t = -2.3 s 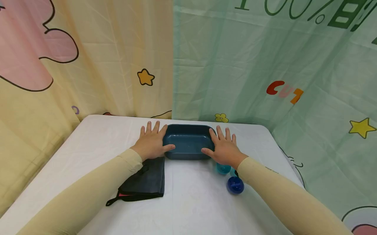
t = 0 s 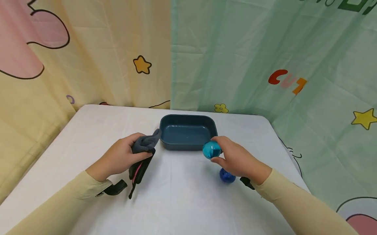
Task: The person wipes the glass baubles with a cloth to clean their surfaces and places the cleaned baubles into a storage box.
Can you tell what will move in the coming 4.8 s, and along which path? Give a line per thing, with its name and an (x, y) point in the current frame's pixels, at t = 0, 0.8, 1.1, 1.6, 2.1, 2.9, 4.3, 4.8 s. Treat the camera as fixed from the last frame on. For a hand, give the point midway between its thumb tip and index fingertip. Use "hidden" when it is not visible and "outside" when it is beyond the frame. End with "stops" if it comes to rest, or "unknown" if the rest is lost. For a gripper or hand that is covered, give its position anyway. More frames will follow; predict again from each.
dark gray cloth: (142, 155) (176, 159) stops
teal glass bauble: (211, 150) (190, 149) (188, 151) (187, 154) (185, 154) (184, 153) stops
left hand: (150, 150) (180, 152) (179, 148) (182, 151) (181, 152) stops
right hand: (210, 152) (188, 151) (186, 152) (187, 149) (185, 155) stops

